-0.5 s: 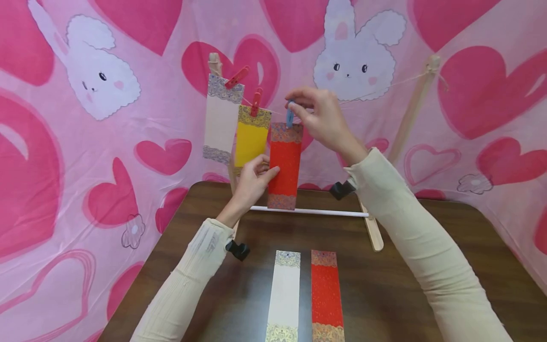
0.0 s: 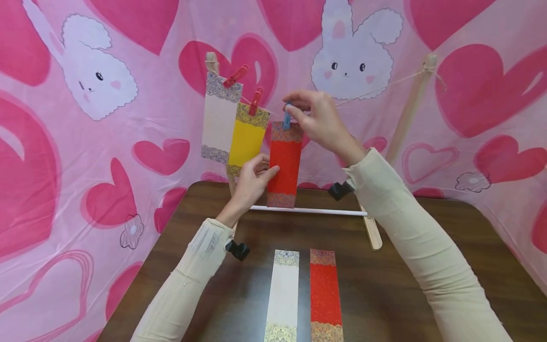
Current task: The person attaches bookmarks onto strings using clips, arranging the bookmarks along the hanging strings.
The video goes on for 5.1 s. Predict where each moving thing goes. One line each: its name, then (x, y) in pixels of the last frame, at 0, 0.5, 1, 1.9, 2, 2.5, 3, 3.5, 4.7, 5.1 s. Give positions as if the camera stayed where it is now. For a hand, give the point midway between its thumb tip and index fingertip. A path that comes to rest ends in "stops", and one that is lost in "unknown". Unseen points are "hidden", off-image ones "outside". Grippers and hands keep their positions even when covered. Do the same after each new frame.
white bookmark: (284, 295) (284, 295) (284, 295) (284, 295) (284, 295) (284, 295) (284, 300) (288, 301) (294, 310) (293, 296)
gray clip: (437, 301) (437, 301) (437, 301) (437, 301) (437, 301) (437, 301) (437, 301) hidden hidden (442, 283)
left hand: (278, 167) (273, 173) (266, 199) (264, 238) (265, 242) (278, 259) (289, 274) (287, 275) (284, 271) (273, 259)
right hand: (283, 105) (293, 103) (321, 130) (356, 194) (364, 203) (405, 241) (423, 272) (428, 281) (424, 278) (435, 275)

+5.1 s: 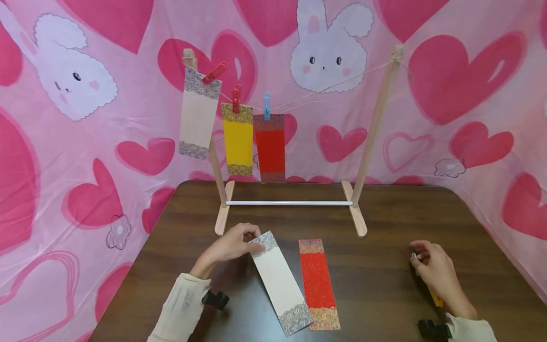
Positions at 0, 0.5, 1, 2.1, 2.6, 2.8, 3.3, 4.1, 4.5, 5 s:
white bookmark: (280, 282) (283, 257) (268, 258) (277, 239) (281, 222) (285, 212) (298, 193) (307, 172) (312, 163) (302, 173)
gray clip: (415, 258) (423, 256) (424, 258) (417, 209) (414, 205) (409, 198) (402, 188) (366, 134) (376, 230) (376, 230)
left hand: (262, 250) (260, 231) (267, 227) (276, 213) (282, 199) (287, 190) (295, 169) (301, 142) (305, 133) (298, 146)
right hand: (415, 256) (426, 252) (431, 251) (417, 217) (415, 204) (415, 198) (406, 191) (371, 133) (352, 103) (389, 186)

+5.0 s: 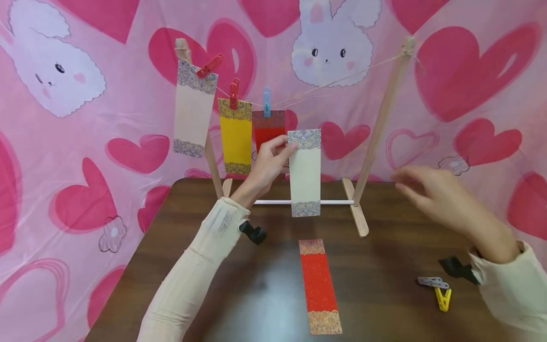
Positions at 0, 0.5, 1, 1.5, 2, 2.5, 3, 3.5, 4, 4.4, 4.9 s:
white bookmark: (305, 174) (305, 172) (307, 168) (303, 162) (302, 161) (308, 157) (308, 160) (307, 161) (308, 161) (306, 152) (308, 145)
gray clip: (432, 282) (432, 282) (417, 233) (394, 176) (354, 146) (322, 73) (309, 86) (313, 99) (311, 107) (311, 103) (307, 100)
left hand: (299, 144) (298, 143) (301, 138) (298, 131) (297, 128) (301, 126) (303, 127) (302, 128) (303, 129) (300, 136) (284, 168)
right hand: (397, 188) (435, 288) (420, 240) (390, 173) (357, 137) (324, 66) (310, 76) (313, 90) (311, 99) (311, 98) (341, 134)

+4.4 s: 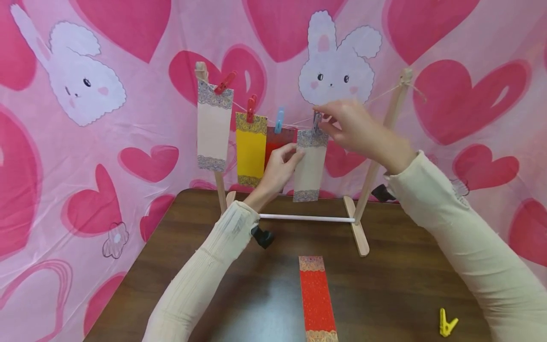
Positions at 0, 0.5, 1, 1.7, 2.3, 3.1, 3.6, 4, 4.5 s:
white bookmark: (310, 166) (326, 160) stops
red bookmark: (317, 300) (317, 300) (317, 300) (317, 300) (317, 300) (328, 312) (327, 290) (324, 280) (317, 266)
left hand: (305, 151) (289, 180) (288, 204) (300, 241) (315, 257) (310, 279) (313, 259) (316, 243) (312, 237)
right hand: (317, 117) (344, 151) (365, 195) (420, 261) (434, 277) (437, 284) (438, 283) (440, 285) (445, 288)

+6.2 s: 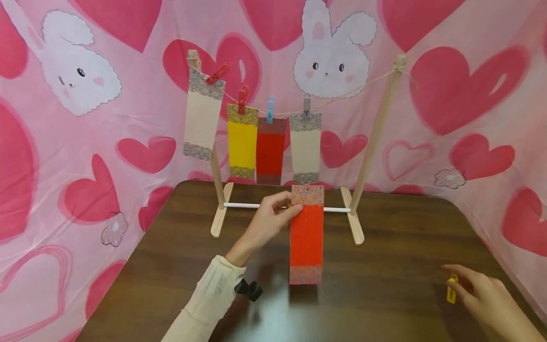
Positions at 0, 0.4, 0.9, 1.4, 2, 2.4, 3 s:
red bookmark: (307, 235) (315, 216) (326, 194) (338, 171) (357, 146) (359, 138) (359, 133)
yellow clip: (452, 289) (445, 251) (425, 206) (404, 147) (367, 74) (363, 77) (365, 78)
left hand: (303, 209) (311, 193) (322, 173) (331, 148) (347, 126) (347, 119) (349, 110)
right hand: (450, 279) (447, 246) (432, 206) (409, 143) (367, 60) (362, 64) (364, 64)

